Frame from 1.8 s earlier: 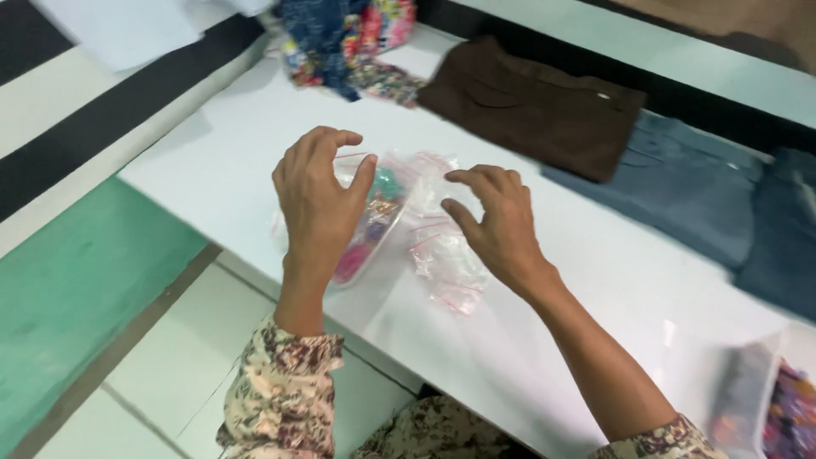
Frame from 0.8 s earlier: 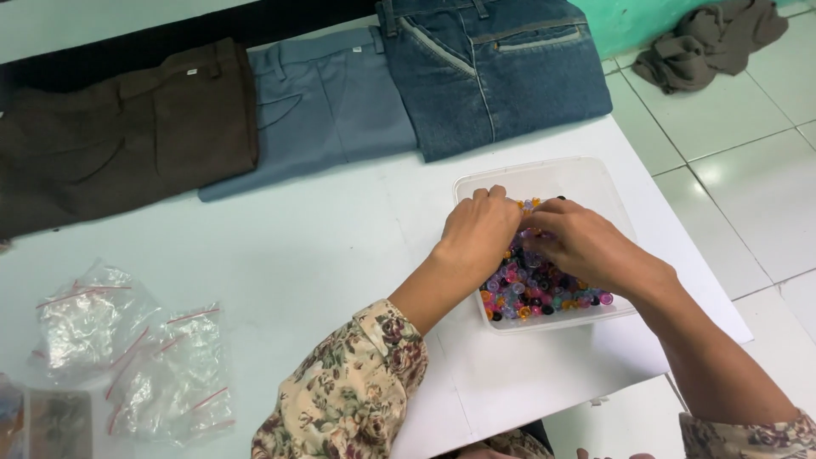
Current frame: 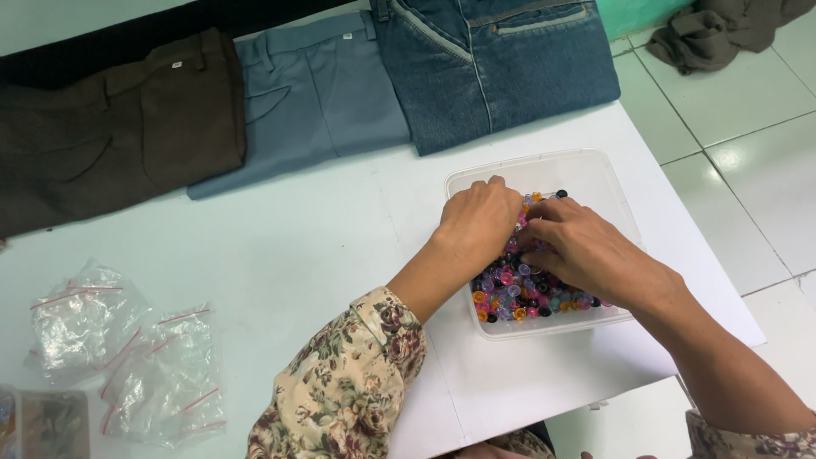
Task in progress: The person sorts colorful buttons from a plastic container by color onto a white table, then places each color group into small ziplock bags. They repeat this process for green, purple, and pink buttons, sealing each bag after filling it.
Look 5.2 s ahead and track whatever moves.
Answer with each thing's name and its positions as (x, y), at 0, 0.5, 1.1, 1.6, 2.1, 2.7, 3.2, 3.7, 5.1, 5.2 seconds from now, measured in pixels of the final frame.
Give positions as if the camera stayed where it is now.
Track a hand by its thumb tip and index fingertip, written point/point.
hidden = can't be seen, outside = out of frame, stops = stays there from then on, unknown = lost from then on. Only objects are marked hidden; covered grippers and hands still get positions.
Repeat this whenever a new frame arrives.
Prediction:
translucent purple button: hidden hidden (344, 294) (334, 310) stops
translucent purple button: hidden hidden (391, 317) (360, 306) stops
translucent purple button: hidden hidden hidden hidden hidden hidden (337, 308) (345, 334) (339, 336) (339, 336)
translucent purple button: hidden hidden hidden hidden hidden hidden (400, 308) (371, 323) stops
left hand: (491, 216)/(493, 213) (505, 211)/(504, 209) (339, 301)/(336, 293) (331, 315)/(332, 292) (486, 225)/(495, 226) (459, 207)/(477, 216) (336, 316)/(327, 310) (343, 345)/(337, 331) (502, 274)/(515, 263) (508, 264)/(507, 269)
right hand: (529, 258)/(517, 243) (538, 222)/(530, 212) (386, 331)/(361, 313) (362, 315)/(344, 302) (537, 281)/(525, 260) (536, 251)/(515, 243) (399, 316)/(387, 302) (371, 327)/(364, 318) (569, 260)/(542, 264) (570, 253)/(554, 262)

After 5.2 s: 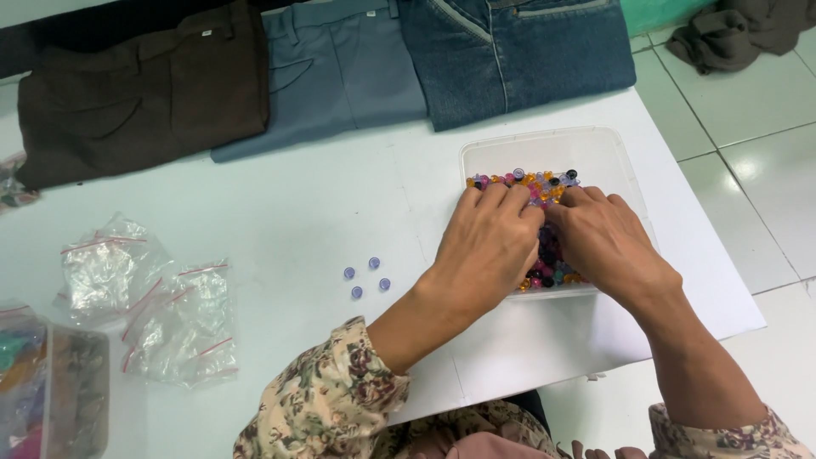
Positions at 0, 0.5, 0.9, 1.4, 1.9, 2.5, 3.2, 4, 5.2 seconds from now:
translucent purple button: hidden (381, 277) (352, 309) (365, 321) stops
translucent purple button: hidden hidden (519, 223) (394, 312) stops
left hand: (523, 229)/(522, 233) (377, 289)/(375, 271) (348, 318)/(347, 304) (360, 330)/(357, 312) (474, 268)/(494, 269) (505, 240)/(506, 251) (477, 212)/(489, 227) (367, 348)/(361, 341) (501, 219)/(503, 232)
right hand: (582, 228)/(566, 237) (558, 231)/(544, 209) (517, 243)/(508, 217) (395, 317)/(383, 308) (538, 250)/(530, 234) (549, 248)/(550, 248) (539, 220)/(536, 203) (397, 342)/(398, 326) (524, 249)/(521, 245)

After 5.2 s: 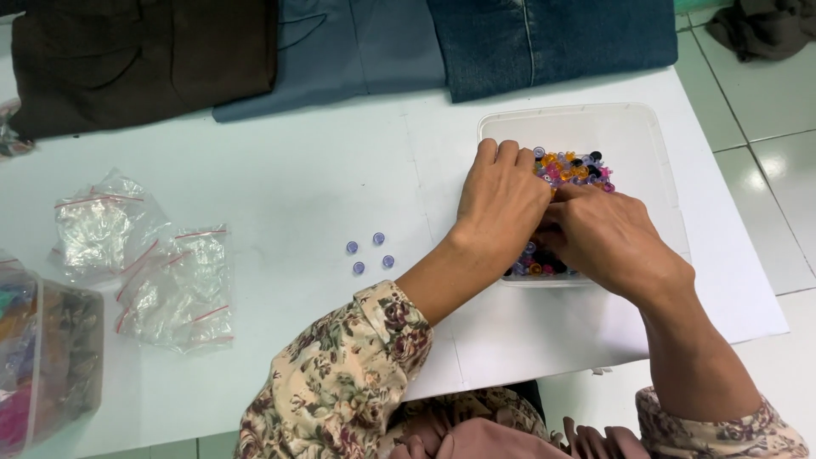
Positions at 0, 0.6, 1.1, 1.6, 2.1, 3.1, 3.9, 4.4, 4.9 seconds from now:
small clear ziplock bag: hidden hidden hidden hidden hidden hidden (186, 314) (316, 207) (339, 203)
translucent purple button: hidden hidden hidden hidden (390, 223) hidden hidden (357, 234) (357, 234)
translucent purple button: hidden hidden hidden hidden (392, 240) hidden (303, 276) hidden hidden
left hand: (519, 197)/(521, 212) (520, 193)/(522, 203) (516, 185)/(523, 196) (486, 195)/(503, 194) (391, 229)/(387, 219) (233, 285)/(234, 267) (125, 326)/(220, 287) (320, 202)/(333, 193) (334, 210)/(328, 202)
right hand: (542, 231)/(539, 226) (554, 228)/(553, 230) (581, 219)/(555, 204) (552, 208)/(540, 197) (438, 225)/(437, 208) (284, 259)/(277, 247) (217, 311)/(207, 316) (354, 250)/(345, 259) (363, 220)/(349, 199)

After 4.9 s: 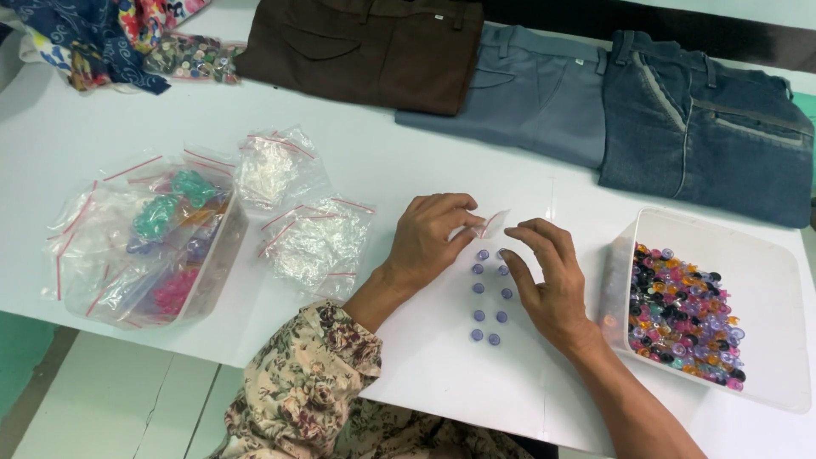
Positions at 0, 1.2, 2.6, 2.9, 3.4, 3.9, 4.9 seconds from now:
small clear ziplock bag: (491, 227) (486, 253) (485, 246) (485, 250) (468, 221) (469, 225) (479, 244)
left hand: (476, 231)/(477, 222) (495, 280)/(504, 229) (492, 279)/(491, 234) (492, 283)/(493, 239) (476, 258)/(478, 212) (479, 257)/(479, 211) (485, 275)/(486, 235)
right hand: (510, 249)/(512, 227) (495, 272)/(495, 271) (519, 249)/(516, 231) (515, 251)/(517, 229) (509, 256)/(512, 233) (474, 274)/(469, 266) (510, 256)/(511, 231)

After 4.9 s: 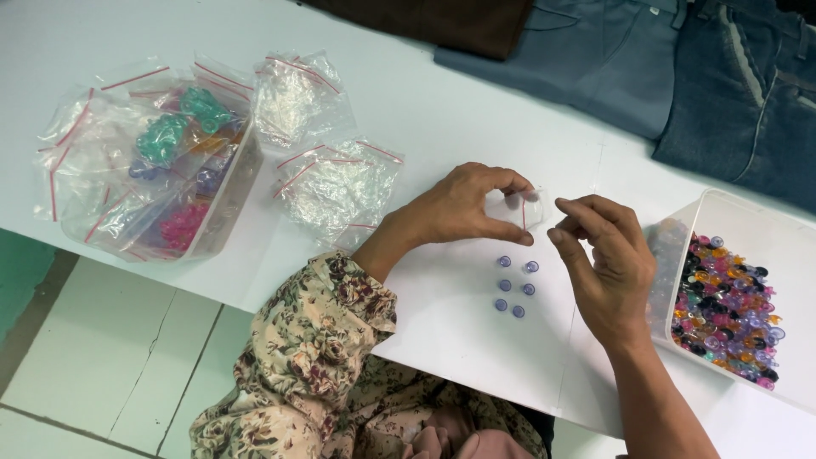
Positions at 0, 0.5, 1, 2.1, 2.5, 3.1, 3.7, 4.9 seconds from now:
small clear ziplock bag: (523, 210) (484, 167) (513, 199) (507, 178) (510, 181) (526, 222) (514, 203) (535, 238)
translucent purple button: (532, 266) (550, 245) (570, 222) hidden hidden hidden hidden hidden
translucent purple button: (528, 289) (528, 289) (528, 289) (528, 289) (540, 266) (562, 226) hidden hidden
left hand: (526, 245)/(531, 201) (494, 161)/(516, 159) (526, 230)/(525, 199) (520, 211)/(517, 179) (522, 219)/(523, 176) (536, 255)/(541, 221) (530, 235)/(536, 203) (548, 270)/(558, 247)
right hand: (557, 227)/(564, 200) (500, 273)/(495, 255) (568, 228)/(570, 212) (546, 248)/(538, 233) (512, 292)/(500, 276) (562, 236)/(569, 215) (575, 237)/(579, 224) (575, 251)/(582, 243)

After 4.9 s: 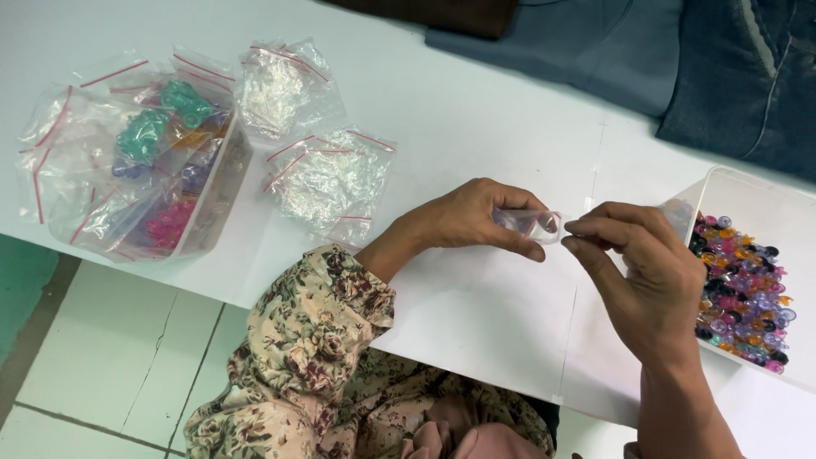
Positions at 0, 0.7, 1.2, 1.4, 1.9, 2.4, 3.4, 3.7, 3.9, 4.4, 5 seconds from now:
small clear ziplock bag: (529, 224) (527, 209) (560, 186) (585, 186) (579, 170) (571, 186) (568, 182) (562, 191) (570, 182) (573, 188) (559, 202)
left hand: (542, 257)/(553, 233) (538, 211)/(568, 204) (552, 205)/(571, 193) (552, 217)/(553, 202) (551, 201)/(553, 188) (552, 199)/(548, 198) (553, 211)/(542, 204) (548, 208)/(537, 209) (548, 196)/(541, 198) (552, 206)/(546, 210) (550, 204)/(552, 194)
right hand: (570, 236)/(576, 229) (620, 224)/(627, 210) (536, 226)/(544, 214) (558, 211)/(569, 204) (562, 203)/(562, 206) (554, 209)/(559, 209) (574, 200)/(566, 197) (561, 205)/(558, 207) (568, 199)/(565, 201) (578, 197)/(580, 195) (556, 207)/(567, 204)

